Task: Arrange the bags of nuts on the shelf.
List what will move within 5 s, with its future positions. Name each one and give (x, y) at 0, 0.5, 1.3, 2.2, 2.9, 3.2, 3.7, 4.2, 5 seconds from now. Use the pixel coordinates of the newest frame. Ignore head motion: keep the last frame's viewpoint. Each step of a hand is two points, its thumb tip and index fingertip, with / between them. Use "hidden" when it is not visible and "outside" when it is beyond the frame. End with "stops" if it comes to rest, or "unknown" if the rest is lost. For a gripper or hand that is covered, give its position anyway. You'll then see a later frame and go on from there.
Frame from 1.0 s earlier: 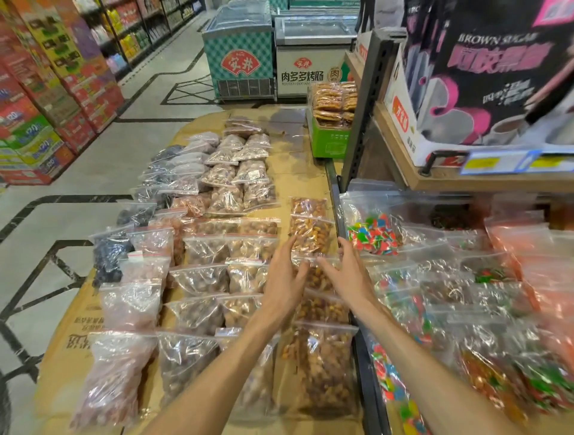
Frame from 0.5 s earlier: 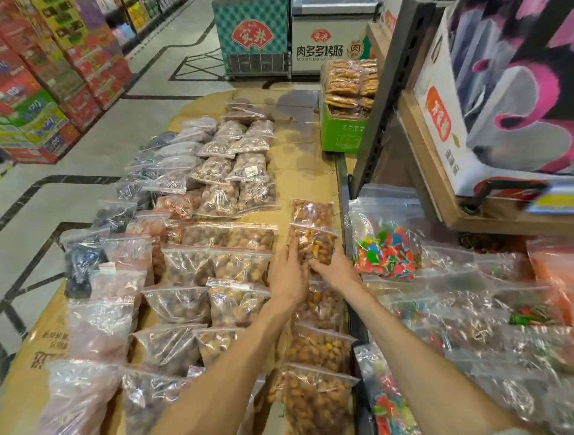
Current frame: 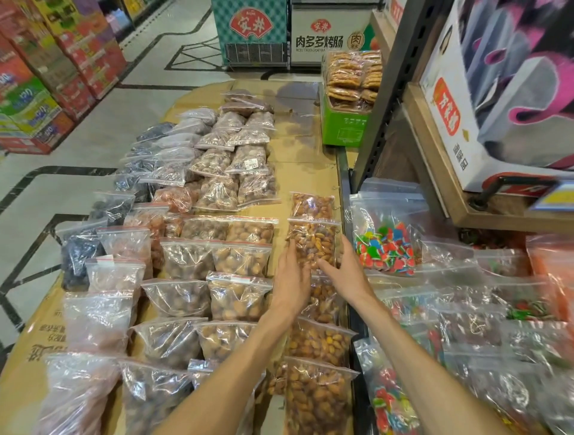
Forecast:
clear zip bag of almonds: (323, 300) (315, 296) (313, 289) stops
clear zip bag of almonds: (321, 343) (321, 343) (321, 343) (317, 343) (316, 327) stops
clear zip bag of almonds: (318, 397) (318, 397) (318, 397) (318, 397) (318, 397) (317, 375) (318, 360) stops
left hand: (307, 264)/(290, 236) (303, 299)/(286, 279) (302, 304)/(279, 283) (302, 337)/(288, 315) (306, 329)/(282, 301) (309, 365)/(271, 335) (309, 362)/(281, 332) (309, 365)/(289, 337) (309, 365)/(288, 331)
right hand: (316, 258)/(342, 232) (319, 299)/(335, 291) (322, 314)/(353, 290) (316, 353)/(339, 328) (316, 349)/(346, 315) (314, 381)/(346, 350) (316, 377)/(340, 347) (314, 373)/(333, 342) (312, 372)/(335, 340)

